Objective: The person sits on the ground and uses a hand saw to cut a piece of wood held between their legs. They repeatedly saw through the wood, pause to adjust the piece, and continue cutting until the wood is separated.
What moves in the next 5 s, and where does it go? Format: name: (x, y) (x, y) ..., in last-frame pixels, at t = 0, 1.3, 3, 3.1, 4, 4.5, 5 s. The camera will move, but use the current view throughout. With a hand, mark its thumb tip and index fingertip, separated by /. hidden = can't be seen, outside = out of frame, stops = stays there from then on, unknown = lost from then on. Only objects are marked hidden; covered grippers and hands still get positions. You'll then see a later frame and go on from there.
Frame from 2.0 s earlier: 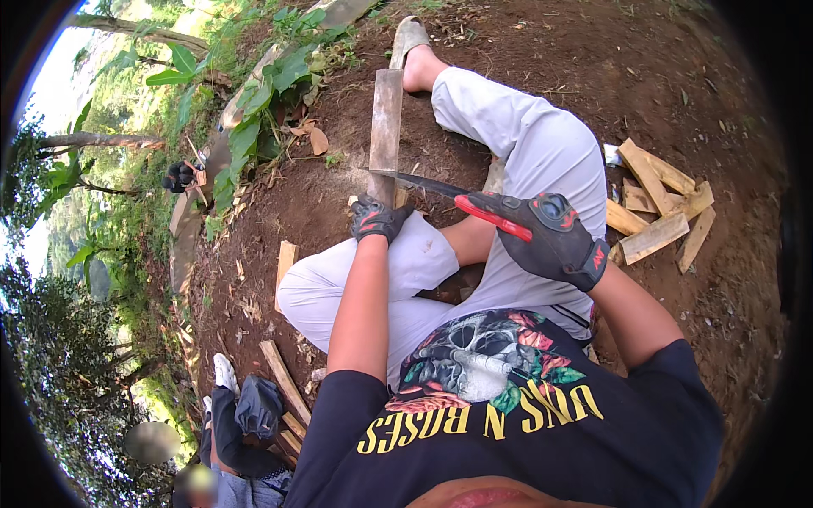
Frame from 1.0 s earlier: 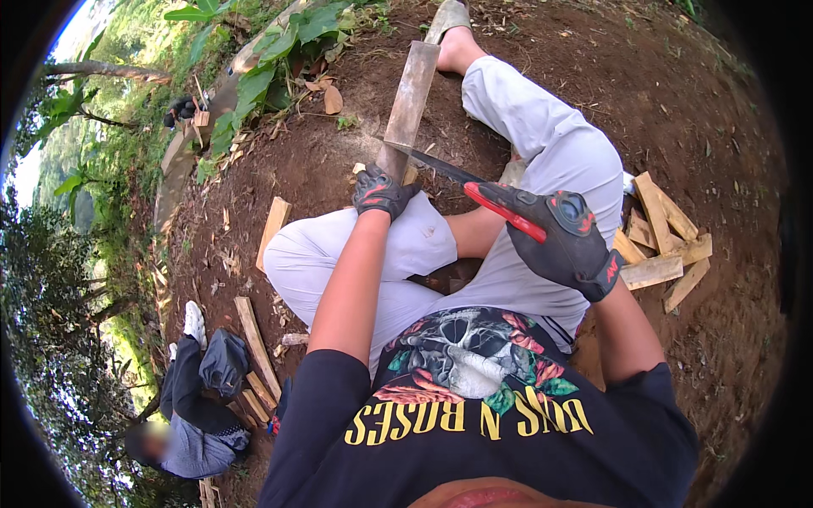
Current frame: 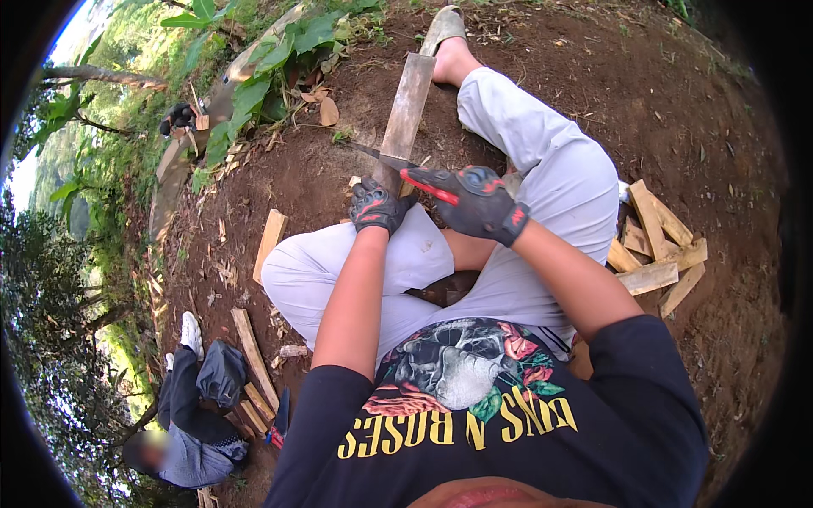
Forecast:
hand saw with red handle and blue blade: (404, 169) (394, 159) (405, 163) (416, 168) (426, 180) (367, 149) (476, 171)
long weathered wooden plank: (403, 123) (402, 117) (405, 118) (404, 118) (400, 116) (403, 121) (382, 177)
left hand: (414, 201)/(368, 181) (413, 191)/(368, 169) (418, 189)/(369, 167) (417, 189)/(368, 167) (406, 191)/(366, 169) (410, 191)/(369, 173) (379, 171)/(343, 165)
right hand: (445, 200)/(420, 171) (425, 179)/(401, 155) (450, 196)/(424, 163) (466, 207)/(442, 171) (472, 216)/(448, 181) (407, 177)/(382, 152) (519, 217)/(514, 177)

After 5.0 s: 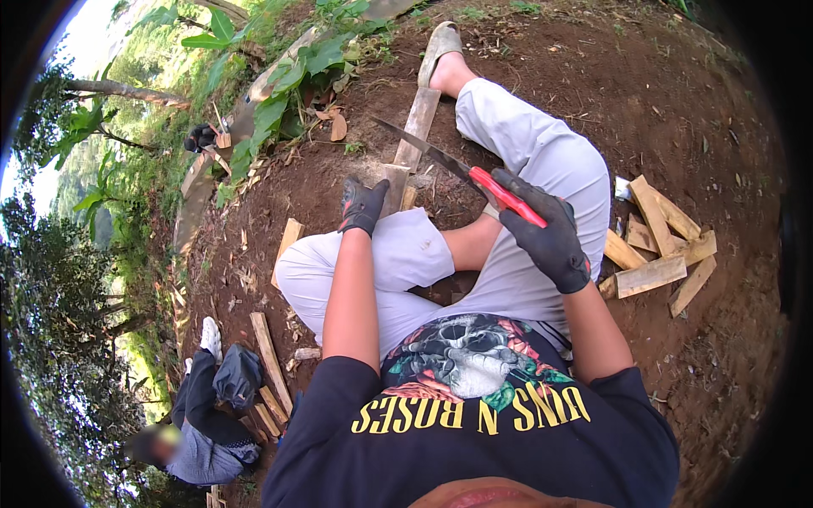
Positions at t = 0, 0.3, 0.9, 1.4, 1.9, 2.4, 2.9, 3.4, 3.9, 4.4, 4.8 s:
hand saw with red handle and blue blade: (464, 173) (520, 144) (527, 126) (529, 122) (531, 127) (533, 130) (532, 126) (541, 132) (537, 132) (523, 126) (529, 127)
long weathered wooden plank: (393, 188) (391, 188) (395, 188) (395, 188) (395, 188) (397, 177) (381, 188) (400, 151) (397, 166) (373, 199) (385, 188)
short weathered wood piece: (418, 124) (418, 124) (420, 109) (423, 102) (376, 145) (388, 161) (399, 130) (391, 149) (395, 156) (395, 127) (401, 108)
left hand: (389, 182)/(357, 178) (381, 163)/(358, 165) (424, 142)/(393, 127) (421, 130)/(400, 107) (384, 172)/(355, 156) (407, 185)/(372, 170) (402, 152)/(373, 140) (403, 170)/(364, 158) (403, 181)/(367, 166) (401, 154)/(367, 138) (408, 131)/(374, 118)
right hand: (507, 212)/(499, 175) (582, 202)/(570, 166) (594, 195)/(579, 153) (592, 195)/(580, 152) (590, 187)/(580, 148) (586, 189)/(575, 146) (576, 184)/(566, 140) (585, 188)/(575, 146) (586, 188)/(576, 146) (569, 186)/(560, 142) (580, 185)/(572, 145)

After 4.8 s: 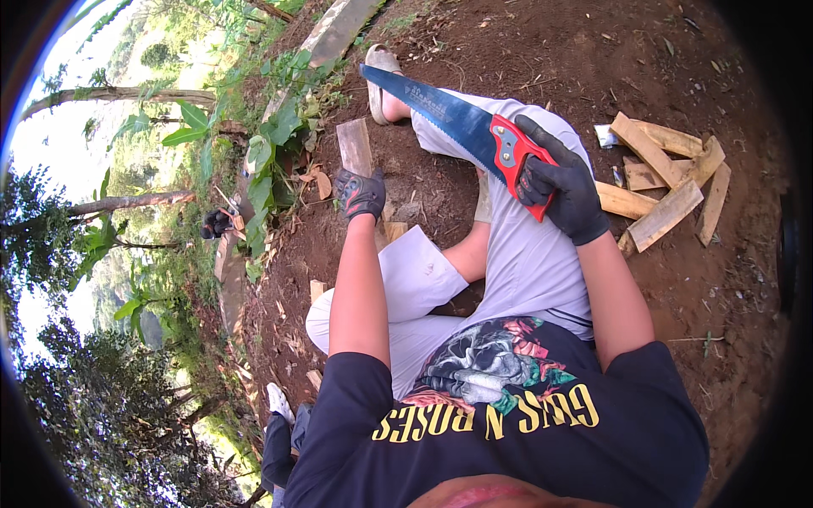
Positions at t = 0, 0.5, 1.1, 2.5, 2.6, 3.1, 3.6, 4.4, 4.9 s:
hand saw with red handle and blue blade: (466, 128) (472, 125) (469, 126) (442, 182) (434, 219) (402, 252) (400, 242) (371, 242) (367, 232)
short weathered wood piece: (357, 155) (354, 154) (355, 153) (352, 183) (352, 183) (358, 150) (361, 151) stops
left hand: (377, 169)/(343, 169) (375, 170)/(343, 174) (377, 168)/(345, 171) (281, 176)/(268, 185) (271, 175)/(254, 183) (392, 160)/(335, 146) (386, 170)/(336, 150) stops
right hand: (538, 165)/(519, 124) (541, 165)/(520, 122) (540, 167)/(519, 124) (552, 215)/(528, 166) (541, 251)/(518, 202) (455, 278)/(412, 261) (455, 269)/(422, 257) (415, 274)/(383, 259) (407, 248)/(376, 238)

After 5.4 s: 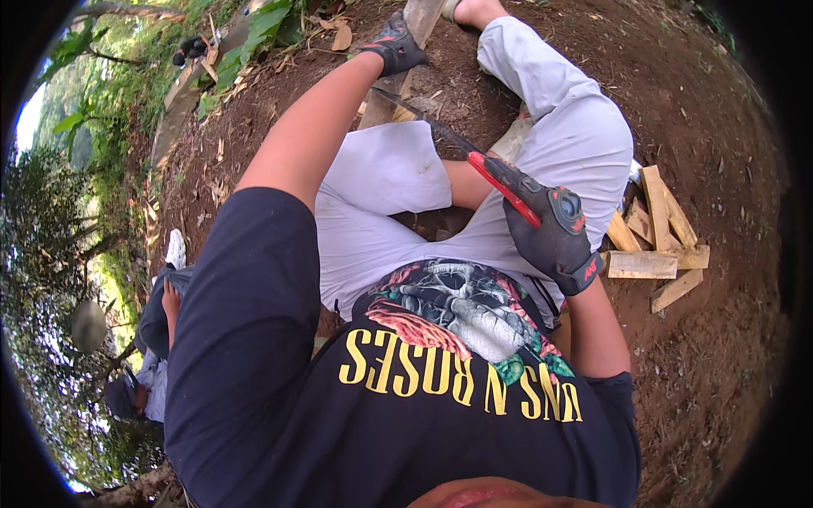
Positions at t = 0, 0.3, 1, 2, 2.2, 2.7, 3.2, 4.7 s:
hand saw with red handle and blue blade: (464, 149) (443, 166) (423, 171) (461, 137) (388, 93) (350, 81) (386, 85) (402, 98)
long weathered wooden plank: (382, 104) (382, 104) (382, 104) (382, 104) (382, 104) (403, 56) (402, 61) (398, 64)
short weathered wood piece: (420, 23) (426, 17) (428, 17) (654, 160) stops
left hand: (425, 58)/(394, 14) (436, 53)/(404, 7) (416, 49)/(388, 16) (407, 147)/(373, 109) (400, 124)/(356, 101) (429, 124)/(389, 102) stops
right hand: (511, 202)/(504, 179) (490, 229)/(478, 201) (461, 264)/(430, 226) (513, 212)/(505, 164) (453, 134)/(439, 97) (386, 96)/(370, 70) (441, 111)/(431, 84) (468, 129)/(444, 100)

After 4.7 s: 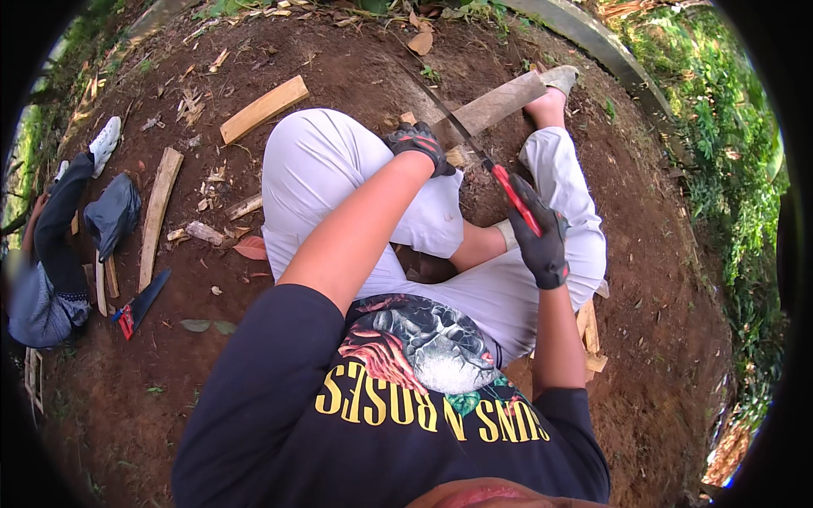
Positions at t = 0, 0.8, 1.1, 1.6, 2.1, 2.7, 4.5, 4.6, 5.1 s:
hand saw with red handle and blue blade: (476, 150) (501, 198) (473, 136) (479, 169) (450, 128) (482, 170) (466, 146) stops
left hand: (456, 174)/(424, 131) (447, 158)/(412, 121) (441, 158)/(427, 125) (444, 159)/(425, 128) (441, 153)/(424, 126) (439, 155)/(422, 126) (415, 50)/(411, 54) (407, 57)/(402, 57) (386, 70)/(382, 70)
right hand: (512, 211)/(512, 178) (524, 255)/(525, 221) (485, 184)/(487, 151) (505, 214)/(503, 193) (470, 162)/(463, 150) (495, 199)/(493, 186) (487, 192)/(487, 184) (485, 192)/(486, 183) (492, 196)/(489, 187)

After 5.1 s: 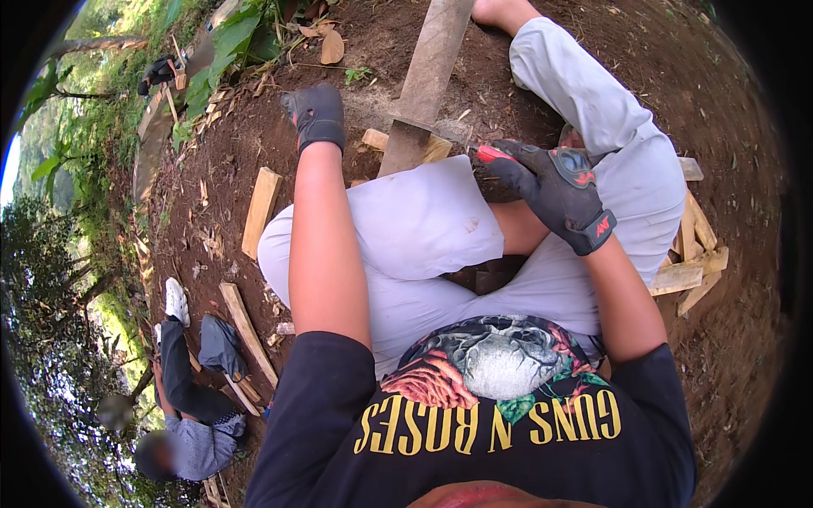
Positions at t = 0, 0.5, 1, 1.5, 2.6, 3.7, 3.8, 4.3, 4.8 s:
hand saw with red handle and blue blade: (438, 133) (416, 128) (466, 146) (450, 142) (436, 136) (452, 139) (456, 143) (459, 136) (403, 127)
left hand: (320, 106)/(318, 106) (302, 104)/(298, 105) (333, 104)/(329, 107) (319, 93)/(316, 97) (337, 104)/(332, 97) (335, 96)/(329, 102) (352, 95)/(345, 97) (365, 84)/(358, 90) (295, 75)/(277, 89)
right hand: (505, 167)/(499, 153) (466, 163)/(470, 151) (515, 182)/(510, 165) (513, 185)/(510, 167) (501, 180)/(499, 161) (500, 169)/(496, 149) (512, 174)/(509, 153) (523, 174)/(521, 154) (452, 147)/(454, 129)

